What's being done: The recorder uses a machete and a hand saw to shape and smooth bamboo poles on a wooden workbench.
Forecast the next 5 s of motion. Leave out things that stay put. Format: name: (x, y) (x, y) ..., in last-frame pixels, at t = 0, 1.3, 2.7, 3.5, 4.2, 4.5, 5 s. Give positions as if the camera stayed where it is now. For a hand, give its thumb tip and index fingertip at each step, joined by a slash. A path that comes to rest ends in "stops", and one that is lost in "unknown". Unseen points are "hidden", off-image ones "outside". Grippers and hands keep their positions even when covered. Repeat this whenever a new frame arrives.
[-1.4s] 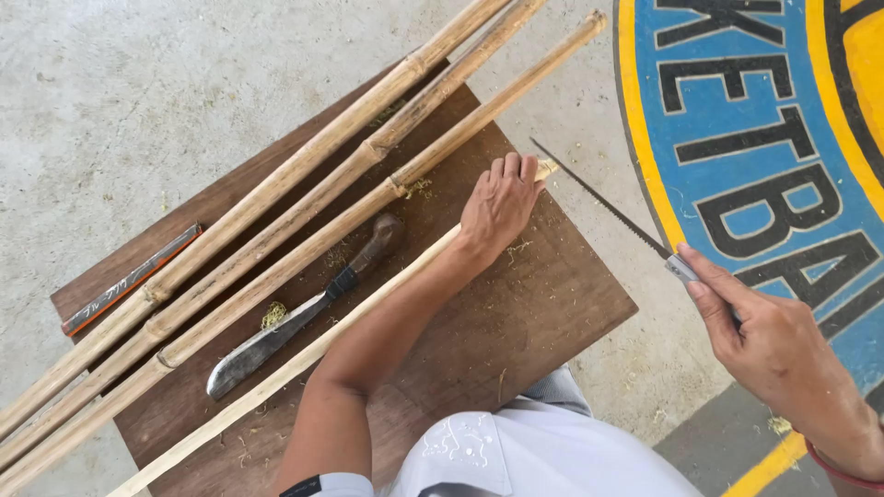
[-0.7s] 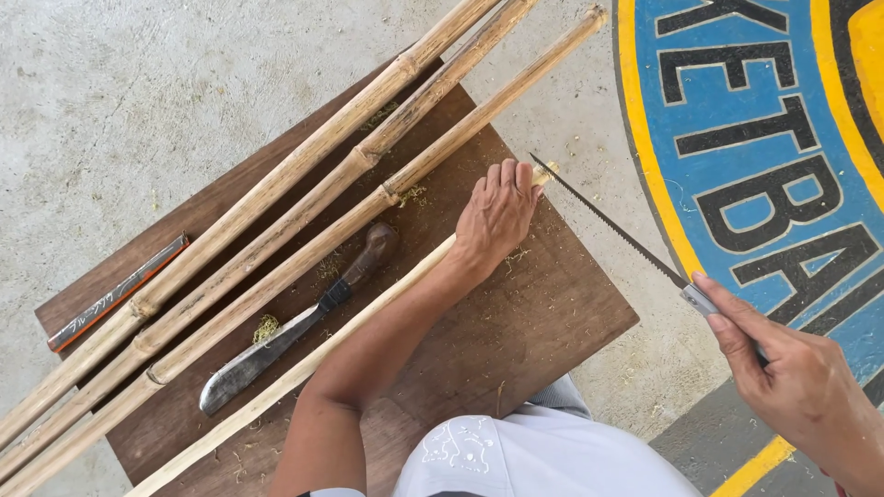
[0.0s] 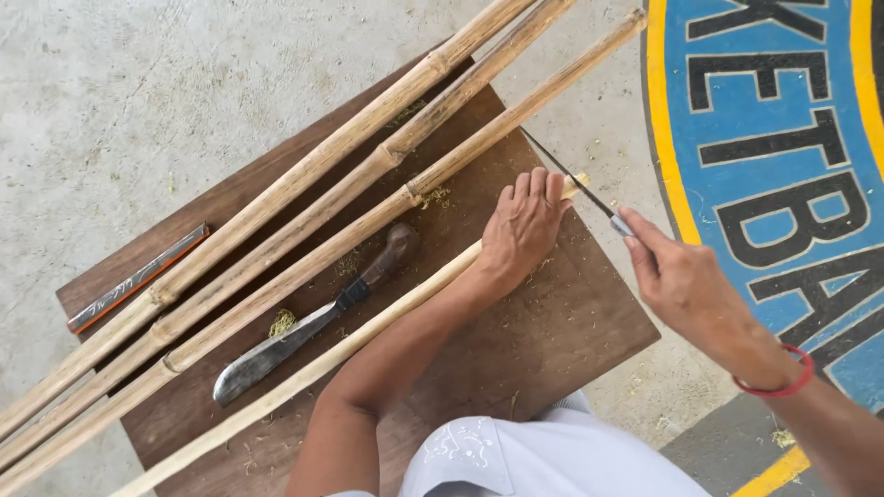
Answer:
narrow hand saw: (604, 207) (588, 151) (561, 124) (557, 127) (583, 88) (648, 157) (638, 134)
pale split bamboo strip: (331, 359) (364, 333) (366, 327) (362, 313) (368, 313) (369, 311) (361, 308)
thick bamboo pole: (283, 189) (256, 233) (221, 248) stops
long mottled bamboo pole: (298, 229) (268, 279) (249, 276) stops
slender bamboo pole: (326, 254) (289, 290) (282, 287) stops
left hand: (571, 197)/(552, 189) (460, 108)/(429, 55) (542, 139)/(530, 135) (545, 143)/(533, 134) (542, 140)/(531, 129) (541, 139)/(529, 130) (534, 134)/(523, 121)
right hand: (624, 249)/(619, 218) (617, 173)/(615, 155) (578, 129)/(576, 116) (574, 139)/(571, 126) (610, 93)/(612, 89) (678, 189)/(671, 159) (662, 162)/(653, 142)

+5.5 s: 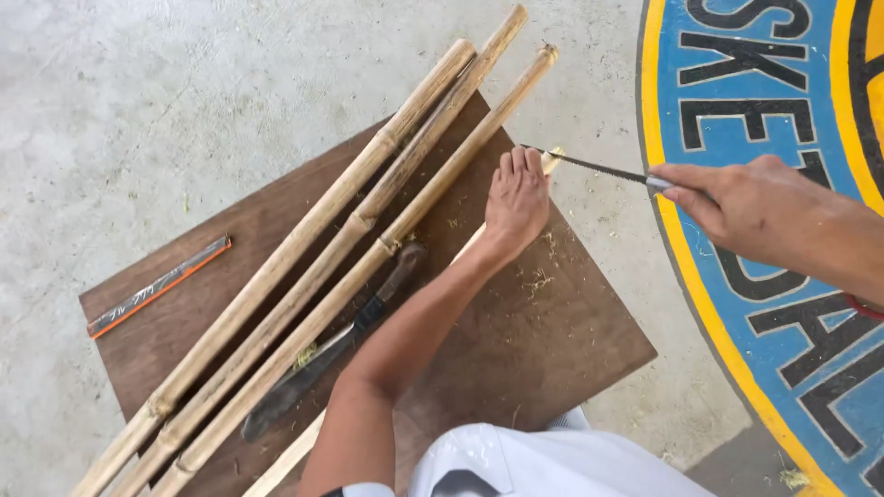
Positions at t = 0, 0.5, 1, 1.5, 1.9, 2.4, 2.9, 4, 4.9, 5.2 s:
narrow hand saw: (633, 177) (587, 179) (577, 193) (608, 178) (621, 210) (653, 228) (666, 224) (580, 207) (616, 225) (644, 254)
pale split bamboo strip: (380, 348) (381, 357) (371, 357) (371, 360) (371, 360) (370, 361) (370, 365) (376, 360) (348, 352) (354, 352)
left hand: (545, 180)/(536, 164) (562, 202)/(556, 191) (549, 206)/(541, 196) (546, 206)/(541, 199) (551, 207)/(543, 200) (550, 206)/(541, 202) (549, 207)/(541, 202) (552, 207)/(540, 200) stops
right hand: (660, 202)/(652, 189) (597, 184)/(591, 178) (585, 201)/(584, 185) (628, 203)/(625, 187) (647, 239)/(643, 210) (696, 257)/(685, 229) (714, 256)/(701, 228) (598, 227)/(596, 206) (650, 255)/(641, 225) (673, 295)/(675, 260)

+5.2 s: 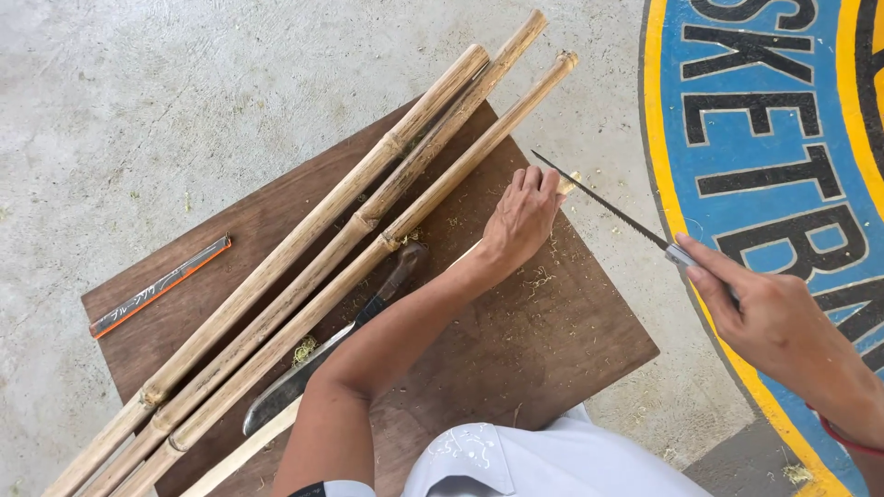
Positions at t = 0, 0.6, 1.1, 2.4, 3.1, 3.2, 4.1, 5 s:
narrow hand saw: (652, 239) (580, 194) (579, 193) (665, 238) (645, 260) (596, 203) (592, 187) (588, 191)
right hand: (683, 280)/(684, 244) (601, 214)/(600, 193) (598, 221)/(611, 222) (710, 277)/(704, 247) (672, 299)/(667, 267) (620, 235)/(616, 211) (617, 219)/(616, 201) (613, 213)/(611, 195)

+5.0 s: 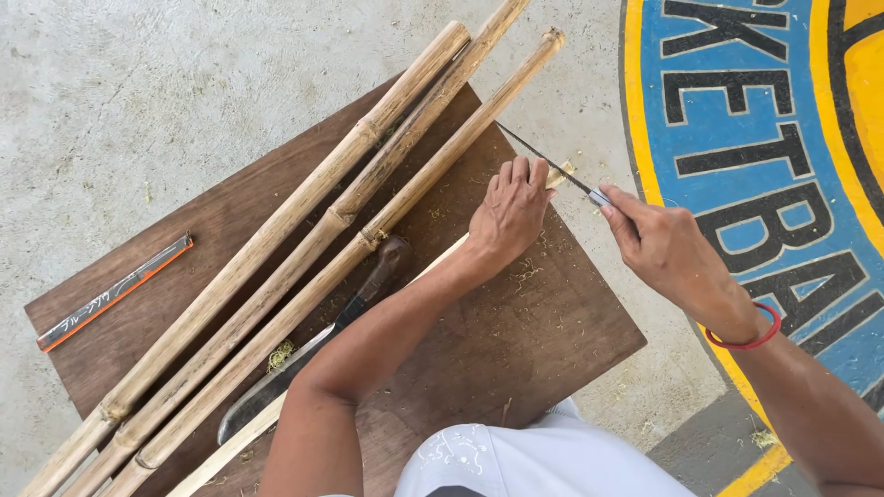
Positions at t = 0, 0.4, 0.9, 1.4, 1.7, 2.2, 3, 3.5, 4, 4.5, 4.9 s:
narrow hand saw: (580, 185) (581, 182) (584, 149) (673, 249) (700, 280) (603, 207) (706, 250) (695, 256) (594, 176) (602, 194) (568, 174)
left hand: (552, 188)/(538, 178) (551, 186)/(539, 174) (547, 184)/(537, 172) (549, 183)/(538, 174) (550, 184)/(538, 173) (549, 183)/(539, 171) (544, 173)/(535, 158) (546, 177)/(534, 161) (548, 184)/(545, 170) stops
right hand: (605, 208)/(604, 189) (597, 198)/(601, 187) (617, 166)/(609, 171) (709, 300)/(708, 256) (752, 333)/(740, 290) (629, 241)/(620, 207) (751, 310)/(740, 260) (736, 305)/(726, 264) (608, 212)/(610, 192) (627, 210)/(623, 185) (588, 201)/(581, 177)

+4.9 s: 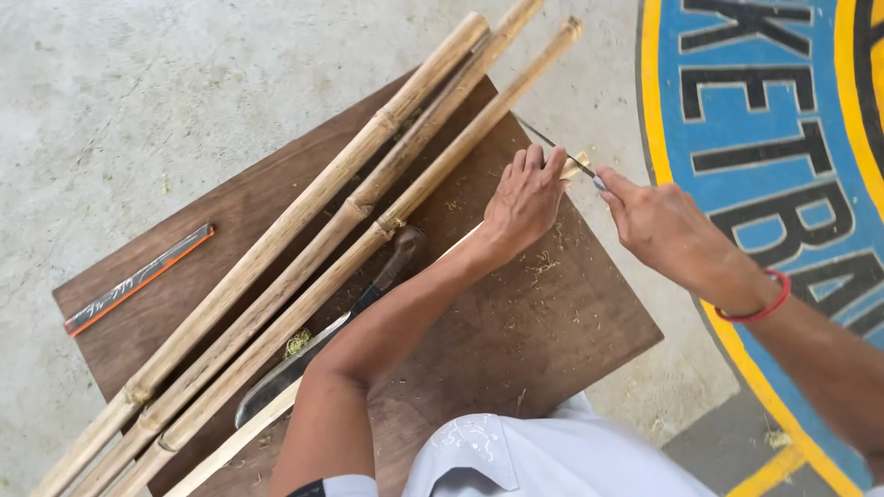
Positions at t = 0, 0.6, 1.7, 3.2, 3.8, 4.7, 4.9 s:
narrow hand saw: (586, 170) (661, 190) (709, 255) (623, 212) (587, 192) (677, 225) (674, 233)
left hand: (563, 181)/(556, 164) (559, 184)/(549, 162) (561, 181)/(552, 166) (562, 182)/(554, 163) (544, 179)/(542, 155) (546, 174)/(534, 156) (546, 173)/(535, 158)
right hand: (605, 198)/(598, 173) (702, 219)/(712, 200) (767, 306)/(747, 266) (651, 234)/(658, 243) (613, 212)/(627, 227) (722, 265)/(738, 266) (718, 270)/(735, 271)

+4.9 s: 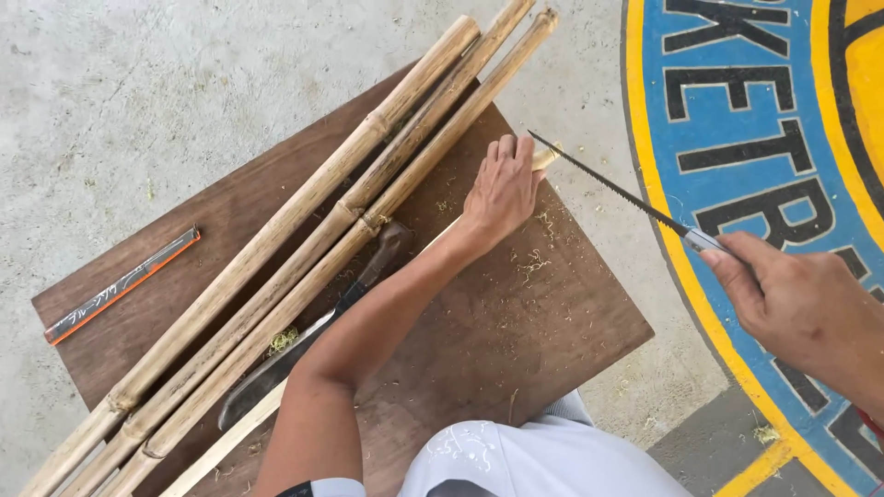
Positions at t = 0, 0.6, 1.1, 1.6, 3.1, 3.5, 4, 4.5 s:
narrow hand saw: (666, 221) (571, 171) (575, 164) (580, 164) (582, 110) (591, 73) (579, 84) (660, 66)
pale split bamboo strip: (338, 329) (337, 342) (333, 343) (345, 326) (348, 308) (337, 304) (301, 303) (287, 329)
left hand: (538, 166)/(526, 152) (540, 182)/(531, 163) (546, 171)/(538, 159) (552, 168)/(545, 155) (555, 134)/(546, 120) (559, 97)/(551, 84) (527, 75)/(518, 101) (526, 113)/(522, 139)
right hand: (709, 255)/(726, 257) (585, 196)/(603, 203) (581, 157)/(600, 177) (600, 177)/(609, 178) (601, 125)/(607, 133) (606, 88)/(611, 102) (591, 98)/(600, 119) (709, 68)/(702, 104)

